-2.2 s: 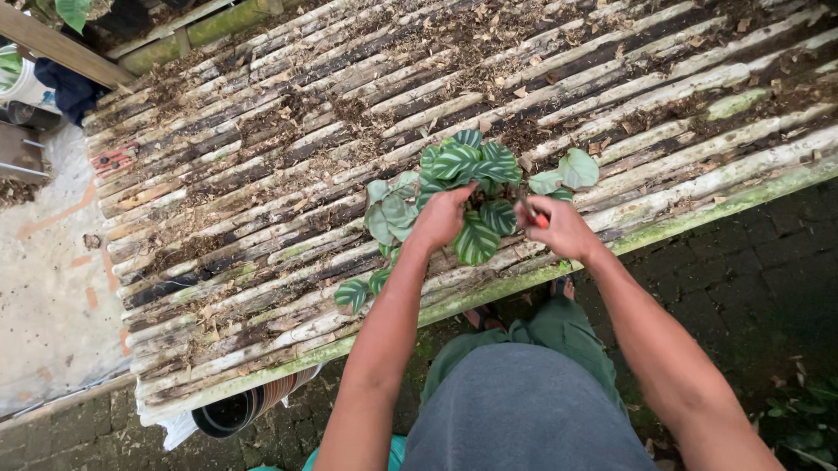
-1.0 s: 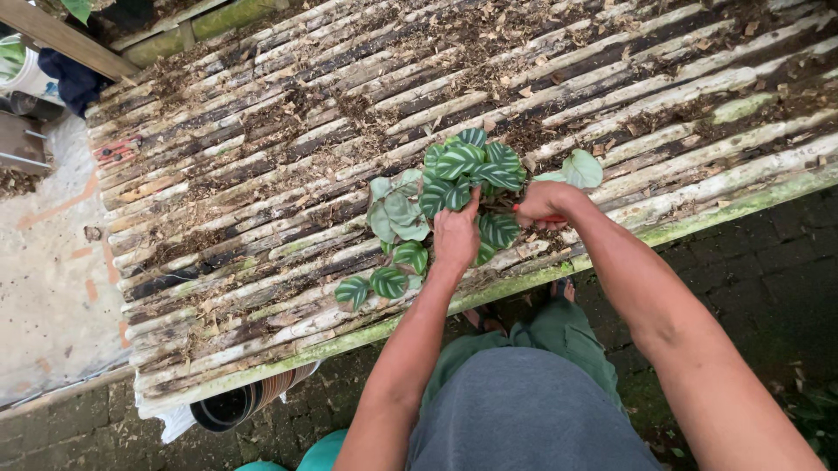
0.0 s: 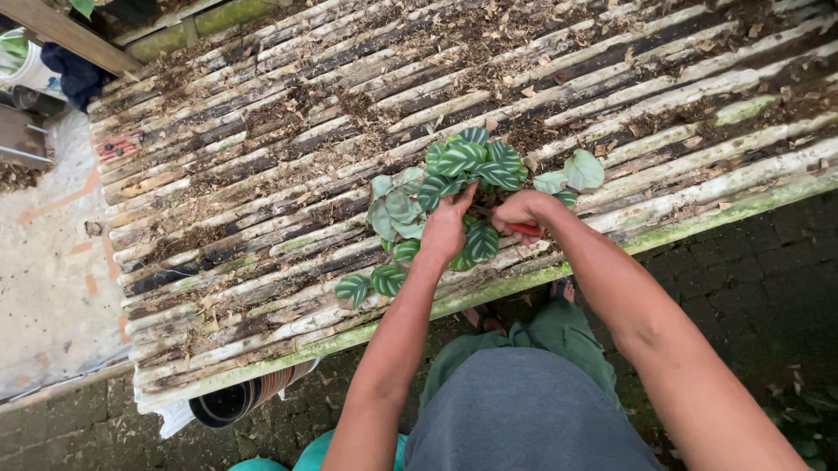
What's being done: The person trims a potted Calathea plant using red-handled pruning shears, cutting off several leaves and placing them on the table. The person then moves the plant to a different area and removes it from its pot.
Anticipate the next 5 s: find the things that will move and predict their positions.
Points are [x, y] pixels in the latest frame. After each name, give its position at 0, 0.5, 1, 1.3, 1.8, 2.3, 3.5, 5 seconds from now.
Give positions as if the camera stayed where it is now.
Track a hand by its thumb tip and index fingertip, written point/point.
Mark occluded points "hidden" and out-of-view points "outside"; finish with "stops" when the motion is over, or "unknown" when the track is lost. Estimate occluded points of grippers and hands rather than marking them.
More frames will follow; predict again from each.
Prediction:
large potted striped Calathea: [474, 177] [474, 177] [474, 177] [474, 177] [475, 193] [480, 187] [480, 192] [489, 173]
red-handled pruning shears: [511, 224] [489, 224] [447, 270] [446, 274] [539, 212] hidden [581, 186] [581, 186]
striped green Calathea leaf: [462, 258] [454, 258] [451, 258] [347, 258] [350, 245] stops
left hand: [452, 222]/[476, 180] [457, 227]/[470, 198] [442, 262]/[449, 253] [420, 239]/[409, 225] [494, 240]/[469, 234] [479, 238]/[432, 213] [470, 235]/[452, 212] [492, 202]/[466, 182]
right hand: [504, 229]/[511, 232] [504, 234]/[513, 237] [468, 283]/[464, 266] [485, 256]/[492, 244] [533, 215]/[537, 223] [535, 221]/[552, 204] [534, 213]/[536, 206] [494, 234]/[490, 222]

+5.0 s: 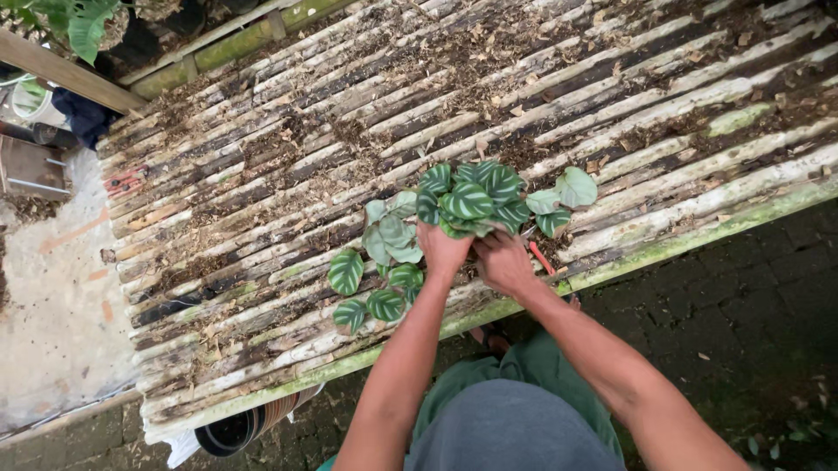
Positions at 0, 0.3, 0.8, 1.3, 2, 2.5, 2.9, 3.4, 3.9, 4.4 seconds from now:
large potted striped Calathea: [473, 201] [468, 211] [468, 217] [472, 212] [472, 213] [470, 206] [455, 207] stops
red-handled pruning shears: [537, 251] [537, 251] [537, 251] [537, 251] [537, 251] [537, 251] [537, 251] [537, 251] [501, 242] [499, 291]
left hand: [478, 229]/[452, 209] [480, 250]/[460, 227] [486, 262]/[458, 228] [454, 256]/[444, 246] [467, 241]/[435, 226] [441, 247]/[436, 236] [411, 250]/[418, 249] [430, 251]/[425, 248] [456, 299]/[454, 294] [500, 312]/[491, 305]
right hand: [483, 261]/[478, 249] [464, 277]/[469, 267] [493, 249]/[498, 245] [530, 215]/[530, 200] [491, 240]/[508, 217] [520, 222]/[526, 200] [523, 232]/[536, 212] [483, 189]/[483, 180] [532, 267]/[544, 259] [544, 307]/[541, 289]

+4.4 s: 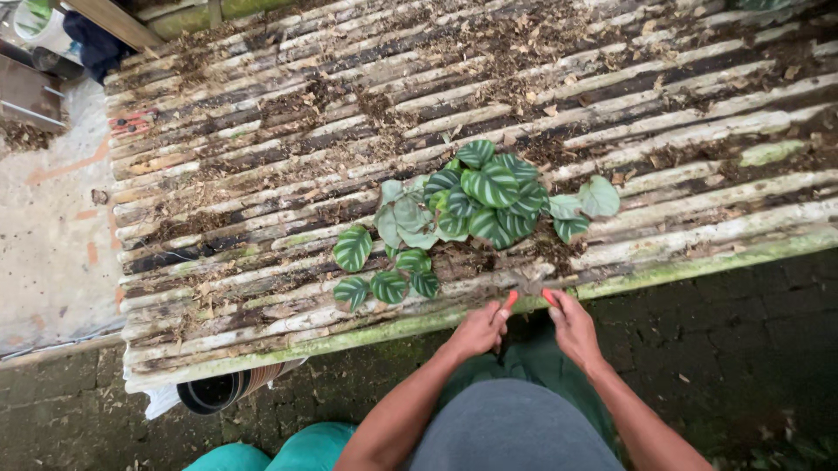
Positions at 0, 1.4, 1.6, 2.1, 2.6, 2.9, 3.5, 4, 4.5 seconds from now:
red-handled pruning shears: [529, 290] [519, 233] [529, 227] [537, 223] [506, 233] [524, 225] [512, 227] [499, 241] [518, 226]
striped green Calathea leaf: [488, 226] [496, 239] [497, 237] [494, 245] [426, 268] [388, 281] stops
left hand: [509, 310]/[499, 301] [483, 255]/[484, 251] [484, 255]/[485, 250] [480, 263]/[480, 259] [459, 240]/[452, 234] [470, 231]/[467, 224] [463, 232]/[458, 212] [436, 218]/[425, 213] [481, 238]/[471, 230]
right hand: [552, 310]/[550, 291] [535, 240]/[554, 246] [543, 236]/[562, 238] [545, 229]/[555, 227] [515, 229]/[523, 223] [527, 229]/[540, 234] [508, 231]/[519, 233] [517, 250]/[518, 243] [525, 236]/[524, 219]

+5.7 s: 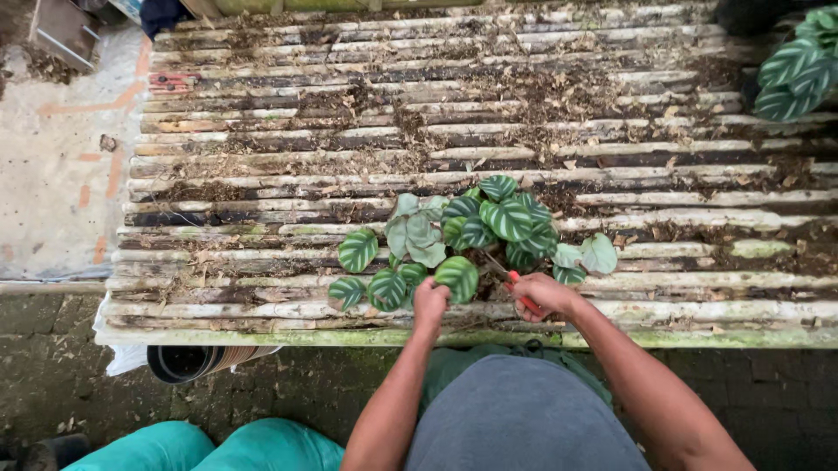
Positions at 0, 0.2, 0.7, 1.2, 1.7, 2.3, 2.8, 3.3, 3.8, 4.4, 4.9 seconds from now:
large potted striped Calathea: [501, 228] [501, 228] [501, 228] [501, 228] [496, 234] [508, 218] [499, 217] [499, 217] [493, 225] [617, 244] outside
red-handled pruning shears: [513, 280] [508, 279] [568, 284] [567, 299] [554, 282] [548, 289] stops
striped green Calathea leaf: [456, 279] [438, 276] [400, 271] stops
left hand: [442, 291]/[440, 282] [428, 250]/[414, 239] [497, 247]/[501, 234] [413, 234]/[404, 228] [453, 261]/[455, 238] [547, 231]/[543, 221] [519, 242]/[506, 218] [524, 240]/[510, 224] [523, 259]/[519, 239] [556, 300]/[548, 279] [695, 311]/[697, 298]
right hand: [516, 292]/[511, 297] [511, 298]/[499, 283] [547, 302]/[548, 277] [545, 311]/[554, 290] [545, 284]/[569, 274] [526, 259]/[521, 244] [526, 224]/[520, 206] [518, 221]/[508, 210] [531, 241]/[516, 214] [638, 292]/[650, 264] [834, 242]/outside

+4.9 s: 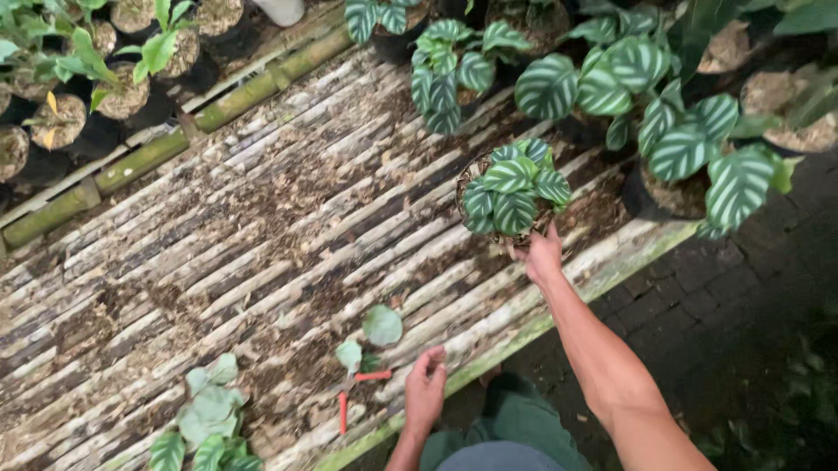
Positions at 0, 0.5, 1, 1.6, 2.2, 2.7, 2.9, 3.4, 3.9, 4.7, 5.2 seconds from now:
large potted striped Calathea: [513, 191] [514, 145] [519, 142] [518, 137] [516, 146] [517, 145] [517, 144] [535, 136] [535, 136] hidden hidden
large pale round leaf: [382, 324] [382, 324] [382, 324] [382, 324] [382, 324] [382, 324] [382, 324] [382, 324] [373, 341] [336, 392] [247, 408]
small pale leaf: [348, 355] [348, 355] [348, 355] [348, 355] [348, 355] [348, 355] [348, 355] [348, 355] [348, 355] [351, 414] hidden
left hand: [442, 365]/[442, 349] [474, 340]/[469, 326] [475, 346]/[471, 332] [472, 358]/[468, 344] [479, 347]/[475, 333] [478, 357]/[475, 342] [479, 357]/[477, 342] [440, 389]/[434, 374] outside outside outside/[238, 466]
right hand: [528, 228]/[536, 208] [518, 180]/[536, 165] [532, 170]/[539, 160] [566, 59]/[564, 53] [542, 177]/[548, 172] [545, 166]/[543, 159] [543, 166]/[543, 158] [417, 320]/[410, 297] [370, 328]/[372, 322] [332, 395]/[337, 366] [252, 419]/[248, 404]

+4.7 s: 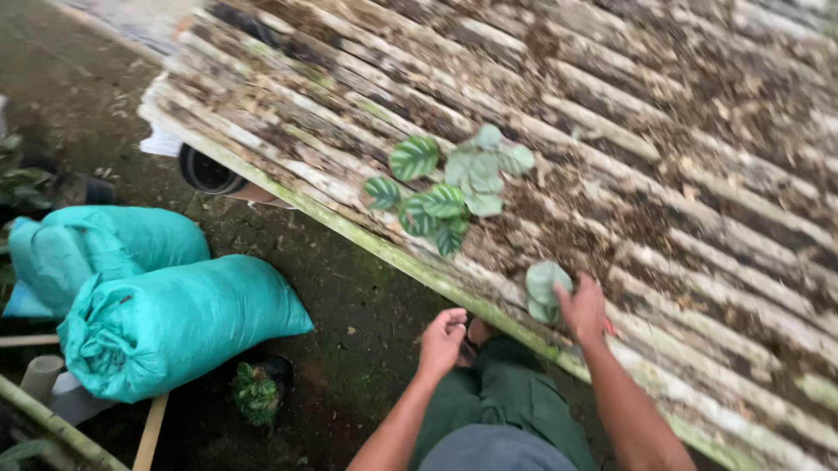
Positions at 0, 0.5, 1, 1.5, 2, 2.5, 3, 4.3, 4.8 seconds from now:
red-handled pruning shears: [609, 326] [609, 326] hidden hidden hidden hidden hidden [251, 176] [76, 68]
small potted striped Calathea: [261, 389] [261, 389] [261, 389] [261, 389] [261, 389] [261, 390] [311, 352] [144, 217] [0, 146]
large pale round leaf: [547, 281] [482, 202] hidden hidden hidden hidden hidden hidden hidden
left hand: [462, 324]/[463, 310] [460, 263]/[441, 231] [396, 287]/[412, 286] [377, 358]/[386, 359] [274, 398]/[281, 393] [272, 388]/[269, 391] [309, 381]/[309, 373] [134, 266]/[125, 253] outside
right hand: [554, 283]/[578, 270] [484, 217]/[492, 203] [432, 251]/[449, 218] [394, 314]/[396, 287] [357, 311]/[355, 295] [377, 302]/[375, 292] [424, 308]/[427, 296] [248, 215]/[254, 200] [77, 101]/[88, 93]

